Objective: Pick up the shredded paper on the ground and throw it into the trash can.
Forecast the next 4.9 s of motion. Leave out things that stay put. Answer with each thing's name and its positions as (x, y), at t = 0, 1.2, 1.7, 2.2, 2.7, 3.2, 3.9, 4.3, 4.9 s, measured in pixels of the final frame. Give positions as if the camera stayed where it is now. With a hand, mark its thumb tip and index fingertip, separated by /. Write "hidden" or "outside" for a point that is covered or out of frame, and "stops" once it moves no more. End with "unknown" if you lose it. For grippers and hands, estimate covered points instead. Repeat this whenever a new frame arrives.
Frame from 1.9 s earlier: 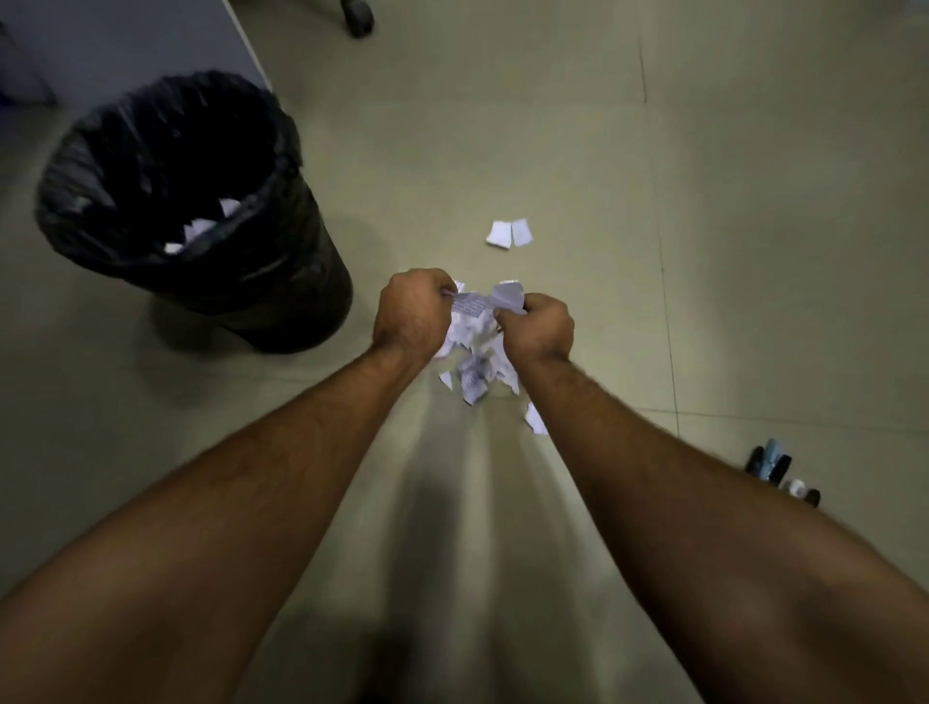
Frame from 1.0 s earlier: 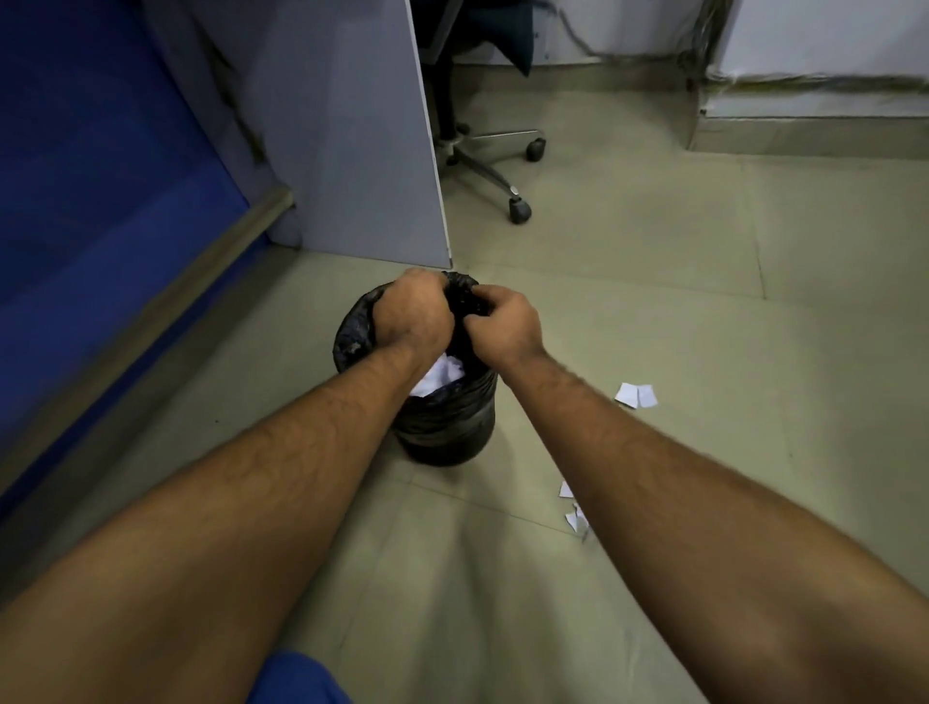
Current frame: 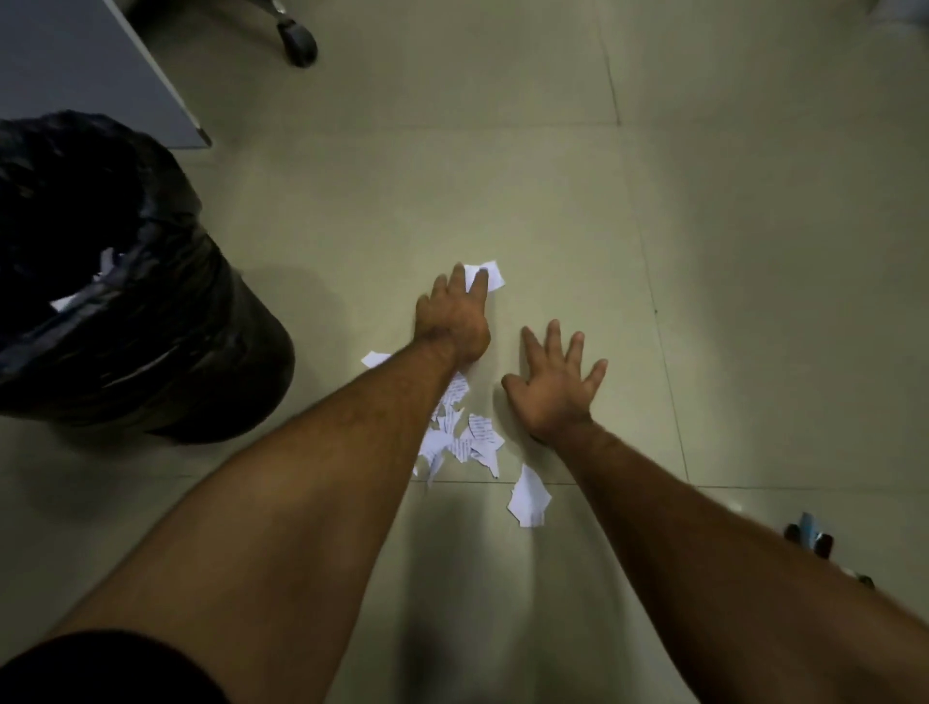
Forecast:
bunch of paper scraps: (459, 435) (488, 416) (472, 424) (465, 430) (413, 354) outside outside stops
left hand: (471, 318)/(477, 270) (482, 454)/(474, 428) (431, 472)/(452, 406) (439, 453)/(439, 438) (365, 353)/(367, 348) outside (13, 122)/(64, 108) (399, 371)/(405, 330) (407, 451)/(429, 417)
right hand: (510, 373)/(532, 326) (523, 489)/(523, 437) (477, 448)/(487, 387) (487, 441)/(483, 444) (424, 358)/(415, 379) outside (170, 156)/(157, 138) (451, 376)/(455, 356) (449, 465)/(461, 415)

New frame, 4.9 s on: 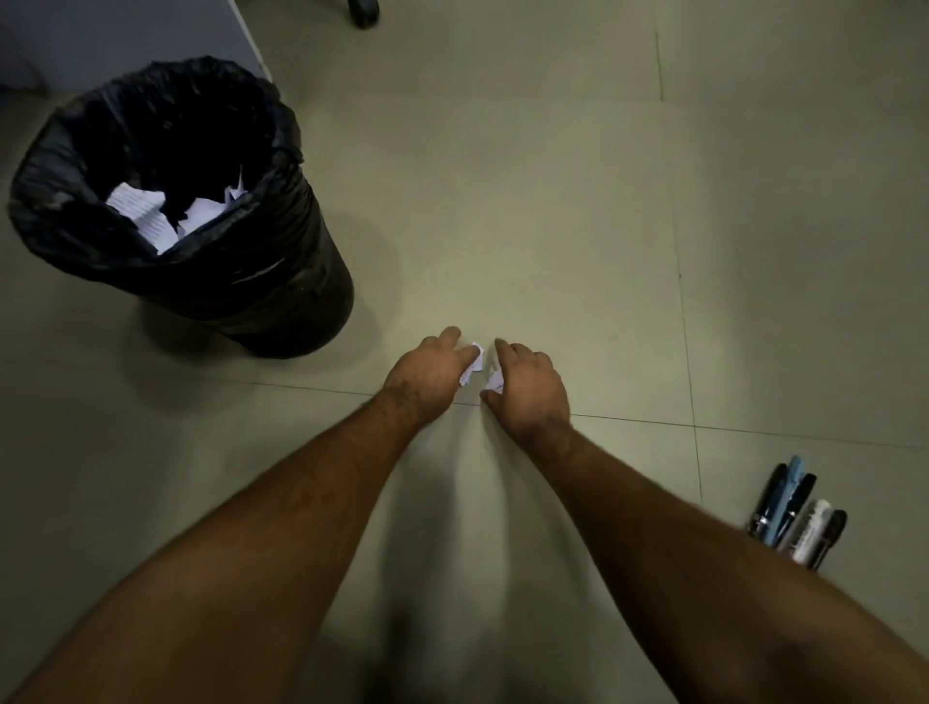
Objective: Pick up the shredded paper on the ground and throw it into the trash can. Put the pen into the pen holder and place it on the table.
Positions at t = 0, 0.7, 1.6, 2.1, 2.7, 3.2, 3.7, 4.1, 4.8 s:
black-lined trash can: (189, 210) (189, 210) (189, 210) (189, 210) (177, 215) (103, 236) stops
small bunch of paper scraps: (482, 372) (500, 386) (155, 118) hidden hidden hidden hidden hidden hidden
left hand: (450, 377)/(470, 351) (470, 378)/(470, 373) (106, 122)/(124, 138) (135, 181)/(149, 185) (128, 256)/(140, 244) (37, 138)/(16, 132) unknown
right hand: (486, 390)/(499, 351) (501, 384)/(499, 380) (180, 117)/(186, 100) (200, 126)/(197, 111) (212, 193)/(226, 191) (117, 121)/(113, 127) unknown

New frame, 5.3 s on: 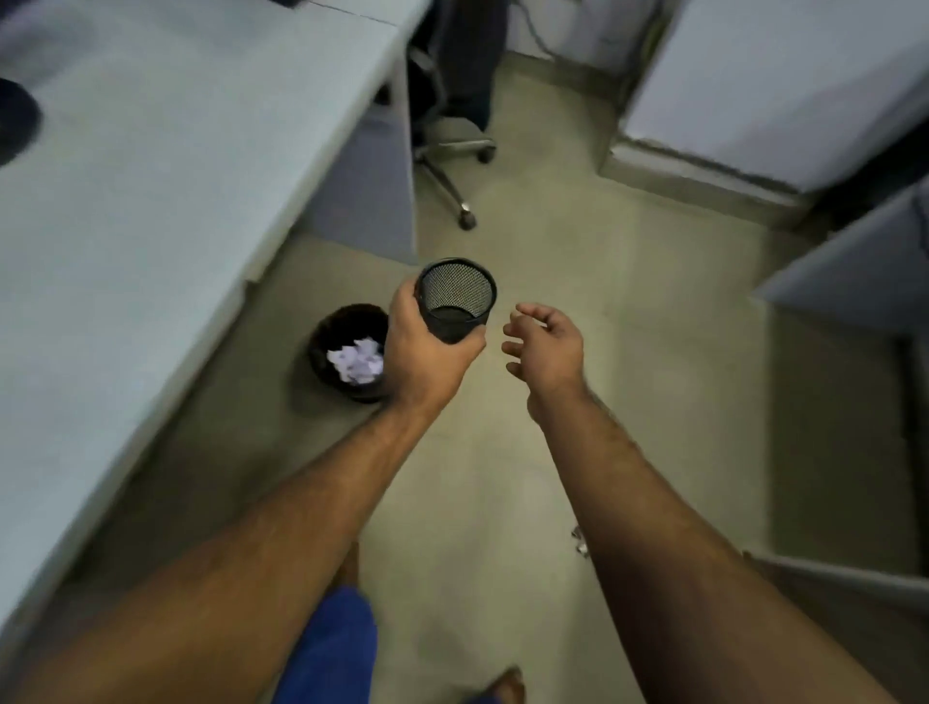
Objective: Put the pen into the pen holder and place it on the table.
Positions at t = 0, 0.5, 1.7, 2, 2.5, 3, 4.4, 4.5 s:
black mesh pen holder: (454, 300) (594, 446) (585, 468) (583, 466) (586, 462) (591, 474) (576, 461) (577, 462)
light blue pen: hidden (605, 526) (594, 506) (622, 485) (600, 470) (602, 475) (590, 458) (592, 460)
black pen with silver trim: hidden (585, 522) (585, 522) (585, 522) (585, 522) (587, 517) (589, 474) (590, 475)
left hand: (486, 325)/(426, 283) (605, 468)/(582, 431) (588, 486)/(580, 457) (584, 484)/(578, 456) (585, 482)/(582, 452) (590, 492)/(589, 463) (582, 482)/(577, 454) (580, 481)/(576, 453)
right hand: (515, 314)/(516, 307) (629, 489)/(631, 488) (591, 498)/(595, 507) (623, 474)/(619, 486) (609, 474)/(607, 475) (577, 519)/(575, 510) (583, 462)/(593, 458) (584, 463)/(596, 459)

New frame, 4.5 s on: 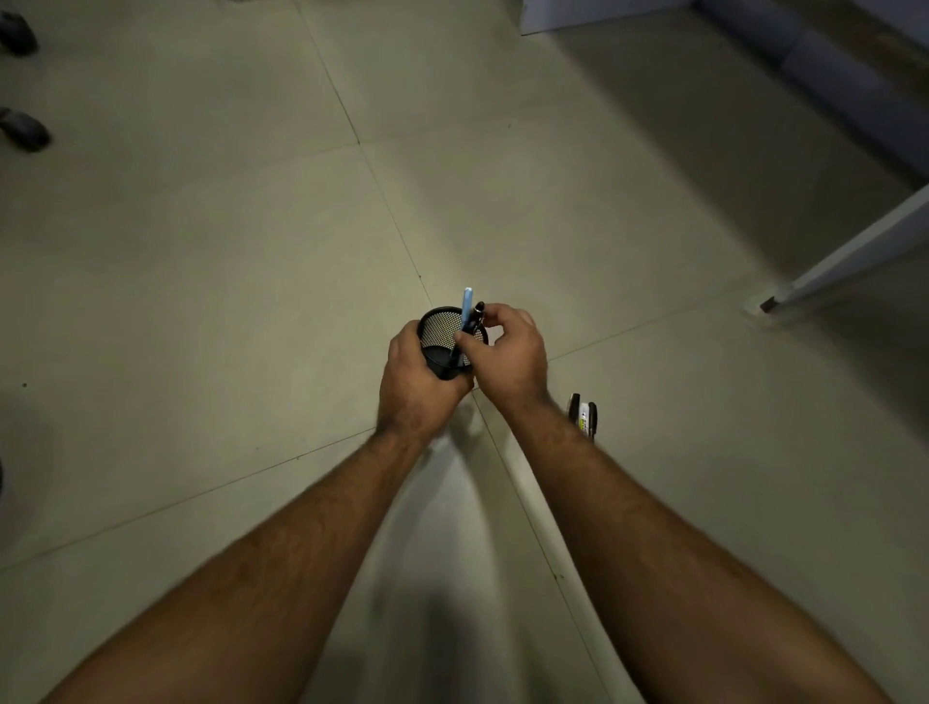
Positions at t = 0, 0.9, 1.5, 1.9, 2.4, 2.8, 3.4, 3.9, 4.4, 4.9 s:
black mesh pen holder: (449, 343) (549, 361) (528, 353) (486, 323) (482, 333) (473, 333) (497, 351) (484, 346) stops
light blue pen: (466, 312) (565, 333) (543, 325) (495, 294) (496, 303) (491, 306) (507, 324) (491, 319) stops
black pen with silver trim: (470, 329) (576, 357) (557, 348) (514, 315) (513, 325) (512, 316) (530, 340) (514, 333) (500, 342) (510, 330)
white marker with green cap: (584, 418) (579, 446) (566, 425) (584, 337) (569, 289) (494, 352) (525, 363) (512, 356) (495, 362) (502, 358)
black pen: (573, 409) (573, 409) (573, 409) (573, 409) (573, 409) (573, 409) (571, 440) (567, 384) (527, 319) (504, 355)
left hand: (476, 369)/(432, 327) (569, 391)/(531, 342) (551, 382)/(510, 338) (513, 348)/(469, 313) (506, 361)/(467, 320) (502, 362)/(460, 316) (523, 382)/(480, 340) (509, 374)/(465, 336) (497, 378)/(459, 337) (500, 378)/(460, 334)
right hand: (457, 332)/(474, 309) (575, 420)/(590, 428) (569, 397)/(581, 408) (569, 354)/(555, 352) (538, 301)/(550, 298) (496, 316)/(507, 309) (556, 415)/(570, 410) (549, 375)/(555, 376) (500, 315)/(508, 310) (554, 340)/(557, 334)

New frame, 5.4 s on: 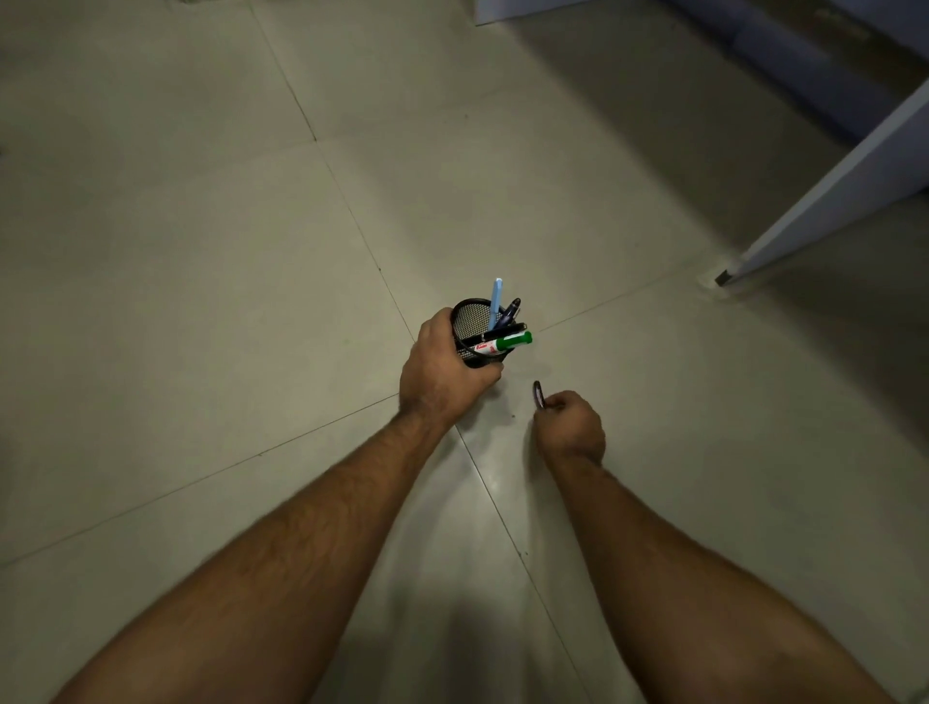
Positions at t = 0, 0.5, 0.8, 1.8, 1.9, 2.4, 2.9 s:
black mesh pen holder: (480, 332) (426, 336) (421, 328) hidden hidden hidden hidden
light blue pen: (495, 303) (428, 308) (426, 293) hidden hidden hidden hidden
black pen with silver trim: (508, 315) (450, 320) (380, 213) hidden hidden hidden hidden
white marker with green cap: (502, 344) (441, 350) (432, 341) hidden hidden hidden hidden
black pen: (493, 334) (433, 339) (423, 329) hidden hidden hidden hidden
black pen: (540, 401) (465, 279) (432, 314) hidden hidden hidden hidden
left hand: (503, 363)/(465, 320) (445, 365)/(413, 328) (443, 354)/(414, 318) unknown
right hand: (544, 411)/(549, 404) (474, 271)/(487, 263) (449, 299)/(459, 290) unknown

